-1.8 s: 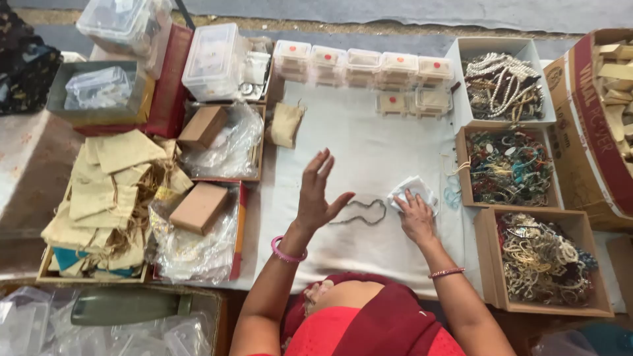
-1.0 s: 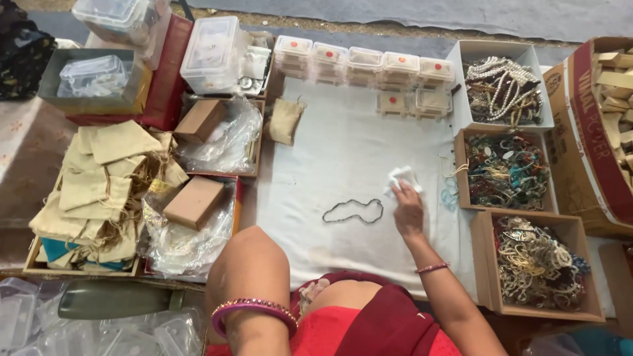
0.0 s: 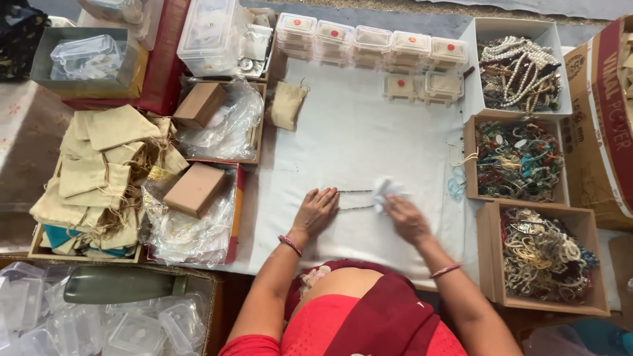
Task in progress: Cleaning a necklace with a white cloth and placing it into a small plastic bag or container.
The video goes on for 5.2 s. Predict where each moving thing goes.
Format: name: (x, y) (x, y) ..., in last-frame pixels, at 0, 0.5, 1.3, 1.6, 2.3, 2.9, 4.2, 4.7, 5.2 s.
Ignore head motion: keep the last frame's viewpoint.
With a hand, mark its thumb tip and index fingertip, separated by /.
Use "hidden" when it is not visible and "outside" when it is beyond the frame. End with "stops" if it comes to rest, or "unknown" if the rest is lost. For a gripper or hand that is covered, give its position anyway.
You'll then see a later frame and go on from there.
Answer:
white cleaning cloth: (389, 193) (363, 183) (411, 181) (362, 177) (351, 181) (359, 176) (353, 177) (421, 167) (412, 171)
dark beaded necklace: (356, 200) (367, 188) (365, 186) (382, 190) (385, 195) (389, 196) (383, 189) (373, 190) (369, 194)
right hand: (396, 208)/(383, 201) (366, 203)/(353, 192) (416, 200)/(405, 190) (362, 193)/(353, 184) (360, 202)/(349, 189) (360, 197)/(351, 183) (363, 197)/(351, 185) (418, 180)/(411, 171) (413, 190)/(407, 178)

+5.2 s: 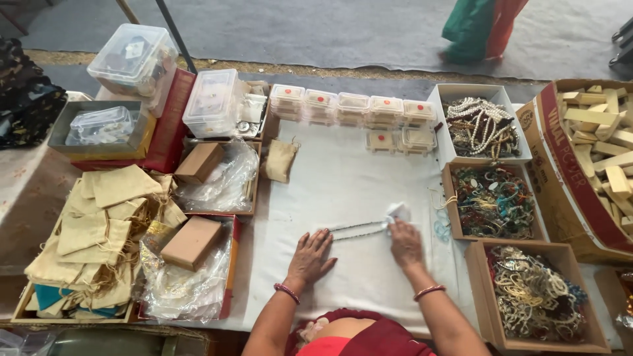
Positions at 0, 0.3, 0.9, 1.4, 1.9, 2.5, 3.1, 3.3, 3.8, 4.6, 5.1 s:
white cleaning cloth: (397, 216) (352, 219) (368, 217) (415, 221) (388, 218) (378, 222) (377, 225) (445, 236) (460, 254) (355, 234) (406, 218)
dark beaded necklace: (357, 230) (368, 232) (355, 237) (360, 233) (354, 232) (351, 234) (351, 234) (363, 230) (364, 230) (375, 225) (361, 228)
right hand: (399, 234)/(392, 223) (360, 236)/(349, 225) (374, 231)/(366, 224) (408, 235)/(405, 224) (392, 238)/(381, 226) (380, 243)/(371, 230) (376, 244)/(373, 233) (438, 248)/(435, 237) (452, 263)/(451, 251) (348, 252)/(336, 239) (405, 231)/(398, 218)

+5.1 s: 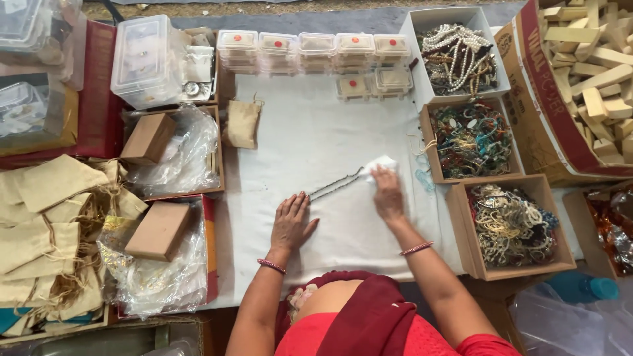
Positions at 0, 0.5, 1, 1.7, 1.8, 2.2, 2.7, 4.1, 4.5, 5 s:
white cleaning cloth: (381, 168) (357, 167) (399, 165) (321, 184) (326, 179) (417, 167) (420, 171) (378, 176) (318, 192) (358, 170)
dark beaded necklace: (335, 185) (328, 189) (336, 187) (342, 180) (340, 180) (336, 185) (340, 190) (342, 187) (348, 185) (332, 191)
right hand: (380, 181)/(372, 169) (367, 184)/(353, 172) (378, 190)/(368, 177) (326, 198)/(310, 189) (333, 196)/(317, 185) (402, 178)/(394, 164) (401, 183)/(397, 167) (384, 194)/(372, 182) (330, 210)/(312, 199) (361, 188)/(353, 179)

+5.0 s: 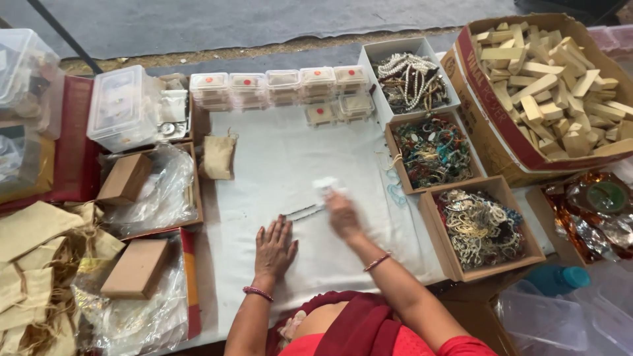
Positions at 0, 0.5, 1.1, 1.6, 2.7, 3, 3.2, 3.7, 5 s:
white cleaning cloth: (329, 189) (350, 187) (324, 196) (299, 202) (324, 193) (359, 181) (306, 193) (344, 185) (287, 210)
dark beaded necklace: (306, 212) (317, 205) (305, 212) (316, 204) (302, 212) (311, 208) (302, 211) (307, 209) (314, 207)
right hand: (334, 206)/(325, 198) (361, 201)/(346, 195) (318, 217)/(316, 202) (296, 227)/(296, 212) (314, 227)/(315, 202) (343, 204)/(349, 185) (296, 223)/(301, 200) (333, 214)/(338, 191) (288, 238)/(288, 215)

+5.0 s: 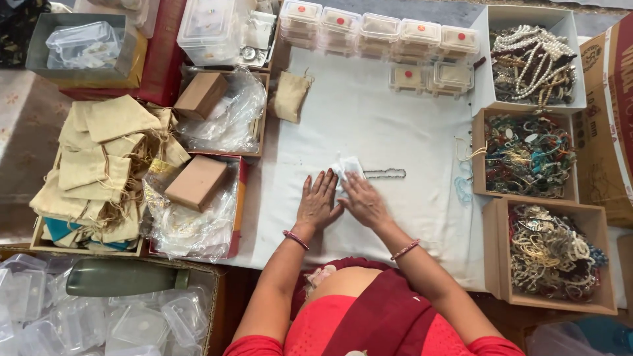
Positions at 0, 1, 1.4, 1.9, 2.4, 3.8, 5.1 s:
white cleaning cloth: (348, 169) (380, 169) (361, 161) (403, 160) (348, 175) (370, 158) (403, 162)
dark beaded necklace: (376, 174) (362, 175) (372, 174) (363, 173) (375, 175) (360, 175) (362, 175)
right hand: (341, 196)/(347, 175) (373, 192)/(376, 177) (350, 187)/(356, 168) (383, 186)/(397, 163) (340, 201)/(342, 178) (361, 178)/(363, 165) (382, 189)/(393, 167)

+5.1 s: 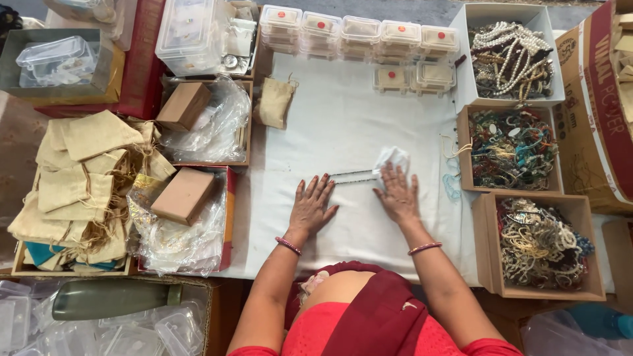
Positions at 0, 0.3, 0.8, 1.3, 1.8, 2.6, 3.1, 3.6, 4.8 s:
white cleaning cloth: (392, 162) (420, 167) (416, 175) stops
dark beaded necklace: (352, 177) (360, 177) (367, 181) (349, 209) (358, 225) (357, 195) (354, 184) (350, 175) (344, 188)
left hand: (337, 207)/(331, 180) (338, 200)/(331, 177) (346, 196)/(341, 196) (336, 200)/(348, 202) (360, 220)/(357, 226) (352, 193)/(358, 193) (356, 186)/(357, 185) (352, 177)/(356, 167) (343, 186)/(346, 187)
right hand: (373, 190)/(382, 167) (395, 184)/(411, 168) (350, 205)/(348, 187) (362, 216)/(364, 213) (362, 218)/(366, 212) (360, 187)/(362, 186) (362, 181)/(364, 176) (357, 185)/(361, 177) (351, 193)/(355, 186)

